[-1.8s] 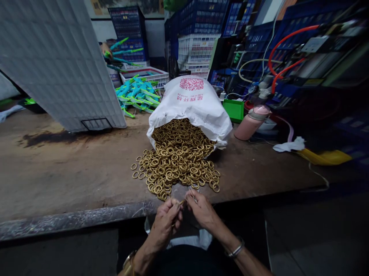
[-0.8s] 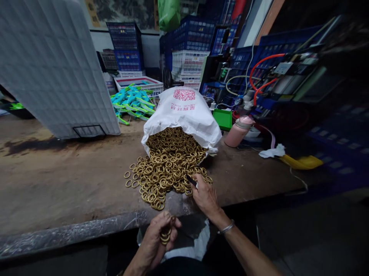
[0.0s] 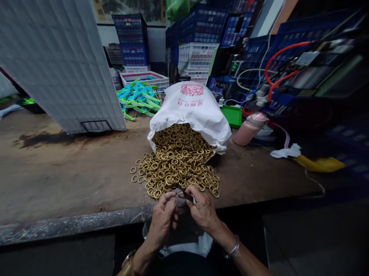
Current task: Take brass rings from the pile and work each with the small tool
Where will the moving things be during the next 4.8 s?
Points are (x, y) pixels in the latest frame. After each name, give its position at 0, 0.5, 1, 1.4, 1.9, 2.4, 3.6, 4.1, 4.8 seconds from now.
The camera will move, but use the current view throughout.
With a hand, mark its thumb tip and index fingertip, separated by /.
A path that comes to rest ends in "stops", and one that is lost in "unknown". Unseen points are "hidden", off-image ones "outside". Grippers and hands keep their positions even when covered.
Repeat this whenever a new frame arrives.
small dark blade tool with white handle: (189, 197) (189, 205) (193, 204) (183, 210) (193, 186) (197, 191) (189, 200) (183, 208) (192, 196)
brass ring: (179, 195) (178, 205) (179, 207) (176, 209) hidden hidden hidden hidden hidden
brass ring: hidden hidden hidden hidden hidden (190, 189) (179, 207) (175, 207) hidden
left hand: (174, 198)/(175, 196) (178, 203)/(177, 212) (175, 204)/(175, 212) (176, 206)/(173, 214) (172, 207)/(174, 212) (174, 205)/(174, 207) (179, 206)/(178, 214) (175, 204)/(174, 212) (174, 209)/(179, 217)
right hand: (190, 201)/(185, 196) (178, 201)/(181, 208) (185, 201)/(183, 208) (193, 217)/(182, 210) (196, 189)/(195, 184) (191, 189)/(189, 189) (179, 197)/(182, 208) (184, 211)/(179, 212) (199, 200)/(193, 191)

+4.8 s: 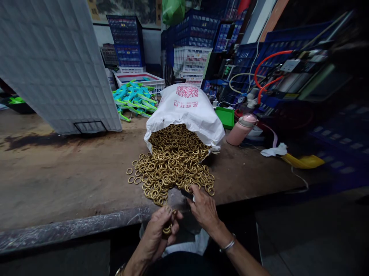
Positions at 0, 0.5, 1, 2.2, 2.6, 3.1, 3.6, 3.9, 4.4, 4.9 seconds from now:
small dark blade tool with white handle: (189, 195) (194, 188) (191, 198) (187, 190) (185, 193) (183, 196) (183, 192) (186, 188) (184, 194) (184, 189)
bunch of brass rings: (167, 228) (166, 220) hidden hidden hidden hidden hidden hidden (163, 212) (166, 209)
brass ring: hidden hidden (178, 194) (174, 198) (174, 198) (172, 199) (172, 199) (173, 197) (173, 196) (174, 192)
left hand: (172, 208)/(177, 215) (168, 201)/(171, 207) (175, 194)/(175, 191) (171, 197)/(171, 201) (171, 196)/(171, 198) (171, 197)/(170, 202) (170, 195)/(169, 203) (168, 194)/(168, 198) (169, 192)/(170, 198) (171, 190)/(171, 199)
right hand: (195, 199)/(190, 190) (194, 190)/(188, 185) (182, 193)/(180, 198) (177, 193)/(182, 204) (176, 192)/(179, 203) (173, 193)/(177, 202) (173, 192)/(176, 200) (175, 191)/(177, 199) (173, 192)/(174, 200) (176, 185)/(177, 194)

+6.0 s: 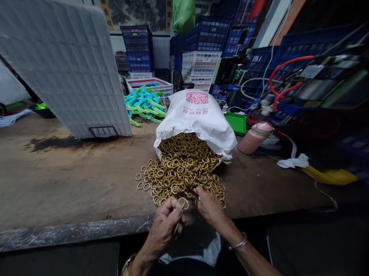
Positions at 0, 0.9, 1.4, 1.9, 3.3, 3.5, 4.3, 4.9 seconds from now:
small dark blade tool with white handle: (194, 193) (191, 208) (193, 194) (192, 195) (170, 212) (177, 206) (198, 206) (203, 215)
bunch of brass rings: (176, 228) (169, 227) (171, 223) (173, 218) hidden hidden hidden hidden
left hand: (179, 204)/(178, 210) (174, 203)/(173, 207) (179, 200)/(179, 204) (175, 197)/(174, 203) unknown
right hand: (200, 199)/(194, 197) (180, 203)/(183, 212) (181, 193)/(185, 200) (183, 193)/(185, 201) (176, 214)/(173, 207) (181, 208)/(177, 206) (188, 220)/(193, 221) (193, 214)/(196, 222)

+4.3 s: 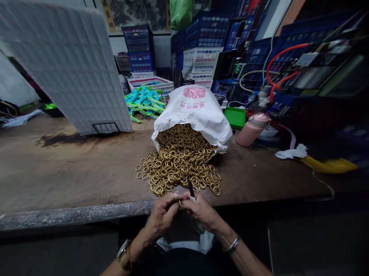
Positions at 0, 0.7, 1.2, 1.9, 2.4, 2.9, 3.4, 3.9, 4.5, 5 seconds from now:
small dark blade tool with white handle: (191, 191) (196, 199) (195, 201) (176, 198) (164, 194) (181, 192) (188, 187) (184, 191) stops
brass ring: (181, 203) (185, 203) (184, 201) (168, 213) (152, 217) hidden hidden hidden hidden hidden
left hand: (179, 203)/(186, 200) (187, 205)/(183, 211) (183, 202)/(183, 207) (170, 212)/(173, 220) (153, 205)/(156, 212) (167, 191)/(167, 192) (173, 191)/(174, 198) (173, 193)/(172, 205) stops
right hand: (181, 202)/(186, 204) (186, 197)/(190, 205) (190, 200)/(187, 203) (184, 202)/(176, 197) (170, 196)/(166, 191) (174, 189)/(175, 193) (177, 187)/(180, 195) (175, 192)/(180, 199) (175, 192)/(178, 199) (179, 191)/(178, 198)

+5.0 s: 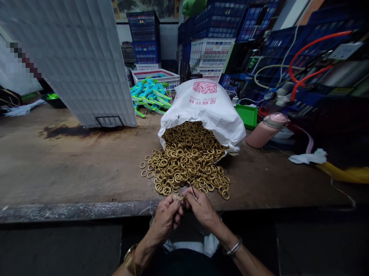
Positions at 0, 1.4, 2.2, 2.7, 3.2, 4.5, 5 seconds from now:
small dark blade tool with white handle: (194, 194) (166, 195) (184, 194) (190, 190) (183, 198) (174, 192) (193, 185)
brass ring: (182, 199) (155, 224) hidden hidden hidden hidden hidden
brass ring: hidden hidden hidden hidden hidden (167, 192) (180, 193)
left hand: (180, 197)/(181, 207) (159, 205)/(163, 206) (173, 194)/(174, 199) (177, 193)/(177, 201) (178, 191)/(175, 199) (162, 192)/(162, 193) (178, 195)/(182, 193)
right hand: (186, 193)/(185, 201) (176, 198)/(169, 189) (175, 191)/(177, 196) (182, 186)/(183, 194) (192, 203)/(183, 198) (178, 196)/(175, 194) (181, 188)/(182, 190)

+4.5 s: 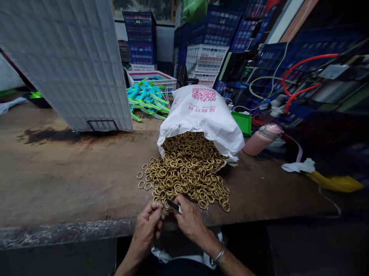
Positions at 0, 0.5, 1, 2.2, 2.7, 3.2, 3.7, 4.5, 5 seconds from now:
small dark blade tool with white handle: (175, 206) (195, 198) (195, 201) (205, 205) (207, 204) (204, 221) (202, 220) (191, 224) (206, 197)
brass ring: (167, 206) (181, 209) (183, 209) hidden hidden hidden hidden hidden hidden
bunch of brass rings: hidden hidden hidden (184, 257) (184, 243) hidden hidden hidden (181, 245)
brass ring: hidden hidden hidden hidden (202, 205) (193, 219) (190, 220) (186, 224) hidden
left hand: (162, 208)/(163, 209) (180, 211)/(184, 209) (184, 212)/(184, 219) (190, 230)/(194, 246) (189, 225)/(188, 225) (191, 217)/(189, 223) (192, 221)/(190, 233) (192, 227)/(187, 235) (186, 223)/(189, 230)
right hand: (179, 210)/(175, 208) (183, 203)/(183, 204) (183, 204)/(187, 214) (211, 212)/(206, 204) (206, 206)/(205, 205) (196, 218)/(196, 220) (192, 216)/(195, 222) (202, 234)/(191, 223) (206, 200)/(205, 197)

